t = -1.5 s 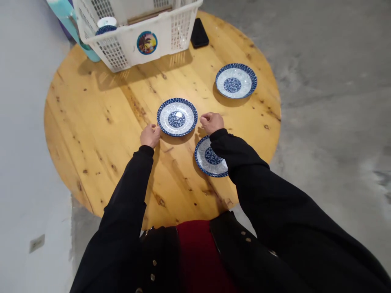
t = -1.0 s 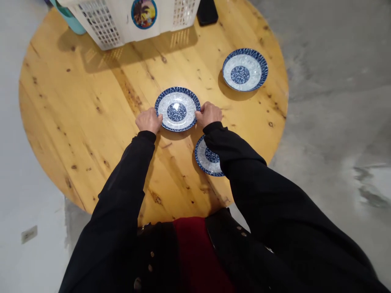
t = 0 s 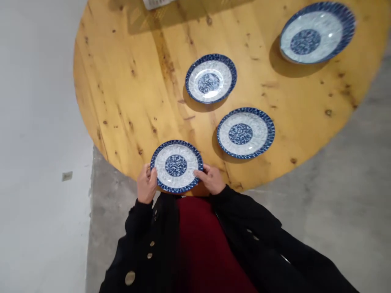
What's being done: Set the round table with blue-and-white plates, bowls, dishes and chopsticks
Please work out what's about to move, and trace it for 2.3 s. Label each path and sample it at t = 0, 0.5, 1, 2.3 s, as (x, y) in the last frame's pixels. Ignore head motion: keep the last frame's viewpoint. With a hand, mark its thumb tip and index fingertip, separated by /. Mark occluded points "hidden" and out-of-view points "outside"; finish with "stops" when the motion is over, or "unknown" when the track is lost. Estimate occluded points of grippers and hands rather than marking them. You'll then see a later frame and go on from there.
blue-and-white plate: (177, 166) (153, 181) (118, 194) (156, 140)
left hand: (156, 168)/(156, 169) (131, 192)/(133, 187) (91, 208)/(97, 198) (135, 129)/(140, 130)
right hand: (193, 171)/(194, 174) (167, 195)/(169, 194) (122, 214)/(126, 213) (147, 156)/(150, 156)

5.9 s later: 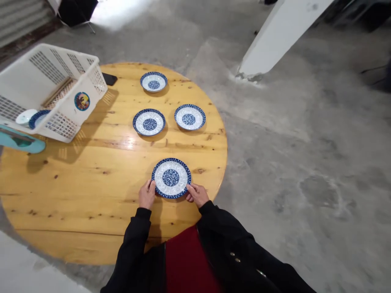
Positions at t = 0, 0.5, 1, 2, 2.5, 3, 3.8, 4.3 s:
blue-and-white plate: (149, 123) (149, 123) (149, 123) (151, 126) (137, 157) (97, 202) (86, 199) (82, 202)
left hand: (154, 182)/(156, 185) (140, 182)/(144, 182) (142, 183)/(144, 182) (144, 186)/(146, 185) (130, 189)/(134, 186) (90, 220)/(94, 225) (79, 215)/(81, 219) (78, 216)/(82, 220)
right hand: (186, 185)/(188, 192) (196, 137)/(196, 142) (196, 129)/(194, 130) (162, 131)/(163, 131) (150, 160)/(150, 158) (116, 198)/(116, 196) (106, 195)/(105, 193) (105, 201)/(110, 198)

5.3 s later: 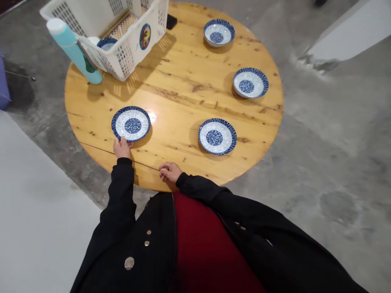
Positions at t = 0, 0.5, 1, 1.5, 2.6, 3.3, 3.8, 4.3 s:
left hand: (124, 135)/(123, 140) (125, 136)/(123, 139) (122, 133)/(123, 137) (120, 135)/(122, 140) (192, 167)/(189, 166) (195, 171)/(190, 171) unknown
right hand: (160, 172)/(160, 170) (161, 172)/(160, 169) (160, 168)/(160, 166) (195, 161)/(195, 163) (282, 188)/(276, 189) (302, 147)/(296, 150) (319, 136)/(316, 138) (352, 79)/(348, 83)

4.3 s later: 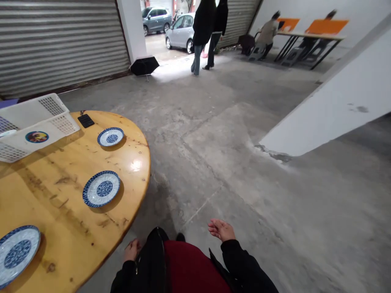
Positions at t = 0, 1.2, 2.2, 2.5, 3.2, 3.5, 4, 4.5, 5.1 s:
stack of blue-and-white bowls: (13, 148) (13, 148) (13, 148) (13, 148) (13, 148) (13, 148) (13, 148) (23, 154) (25, 134)
left hand: (138, 233)/(141, 244) (161, 137)/(163, 140) (139, 115)/(141, 117) (130, 118)/(132, 121) (82, 123)/(82, 132) (51, 115)/(51, 123) (55, 119)/(58, 127) (50, 124)/(54, 131) (40, 119)/(40, 125)
right hand: (210, 219)/(211, 221) (189, 138)/(191, 140) (155, 113)/(158, 117) (141, 108)/(144, 113) (56, 105)/(56, 105) (41, 125)/(40, 123) (24, 148)/(27, 152) (25, 158)/(27, 160) (35, 138)/(28, 142)

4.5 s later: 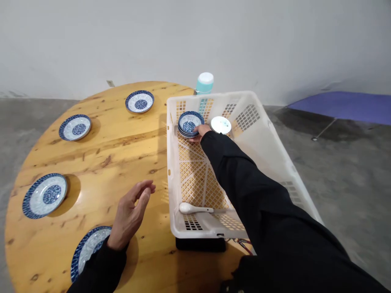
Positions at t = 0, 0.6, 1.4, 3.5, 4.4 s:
stack of blue-and-white bowls: (191, 126) (199, 139) outside outside (8, 280)
left hand: (151, 189)/(153, 184) (170, 178)/(169, 168) outside outside (9, 275)/(36, 253)
right hand: (191, 127)/(192, 127) (204, 143)/(203, 133) outside/(182, 282) outside (32, 277)/(47, 258)

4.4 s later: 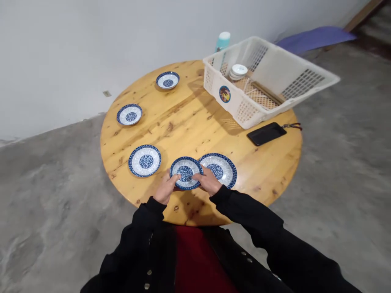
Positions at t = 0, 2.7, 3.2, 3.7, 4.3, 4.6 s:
stack of blue-and-white bowls: (186, 174) (181, 118) stops
blue-and-white bowl: hidden (197, 116) (222, 162) (219, 165) (222, 170) (221, 170)
left hand: (182, 174)/(181, 169) (184, 116)/(188, 113) (209, 158)/(214, 155) (204, 157)/(208, 154) (182, 169)/(187, 168) (183, 169)/(188, 169)
right hand: (193, 177)/(189, 170) (211, 118)/(213, 119) unknown

